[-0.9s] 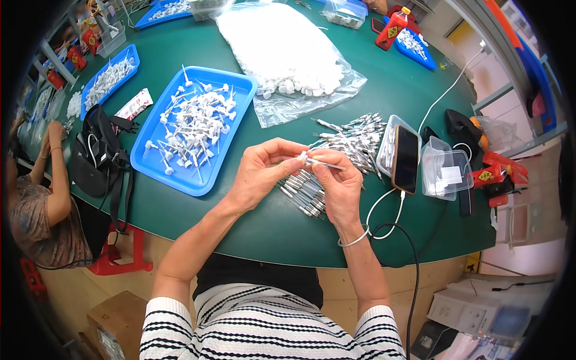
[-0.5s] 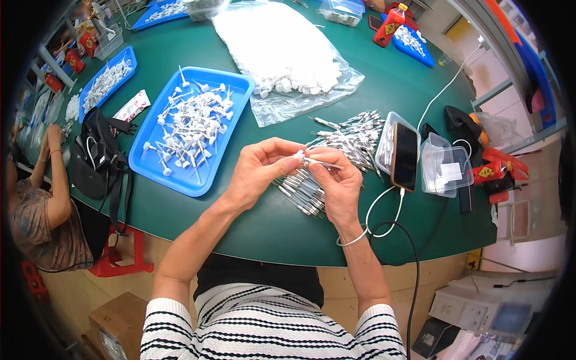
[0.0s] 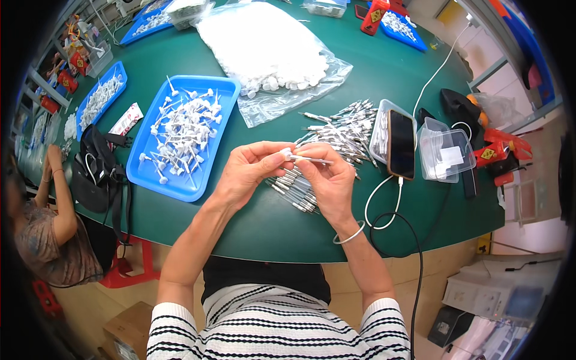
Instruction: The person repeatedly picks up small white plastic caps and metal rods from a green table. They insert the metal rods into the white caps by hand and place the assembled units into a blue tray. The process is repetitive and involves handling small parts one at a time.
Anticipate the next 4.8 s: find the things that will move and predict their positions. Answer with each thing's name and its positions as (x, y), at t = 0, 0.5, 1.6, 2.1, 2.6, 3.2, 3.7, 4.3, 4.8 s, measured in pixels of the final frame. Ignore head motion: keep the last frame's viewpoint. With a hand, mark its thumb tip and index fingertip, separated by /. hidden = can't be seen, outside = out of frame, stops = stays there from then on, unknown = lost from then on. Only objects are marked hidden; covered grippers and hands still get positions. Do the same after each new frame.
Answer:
white plastic cap: (286, 154) (286, 155) (289, 156) (290, 158) (298, 169) (297, 159) (295, 161) stops
left hand: (282, 154)/(291, 146) (280, 156)/(288, 146) (283, 162)/(288, 150) (287, 166)/(287, 144) (293, 180)/(294, 165) (286, 170)/(282, 161) (283, 166)/(280, 160) (279, 163)/(273, 160) (281, 163)/(279, 165)
right hand: (299, 163)/(299, 156) (298, 163)/(300, 157) (296, 166)/(301, 160) (298, 165)/(296, 160) (304, 171)/(295, 175) (301, 166)/(301, 156) (298, 168)/(298, 159) stops

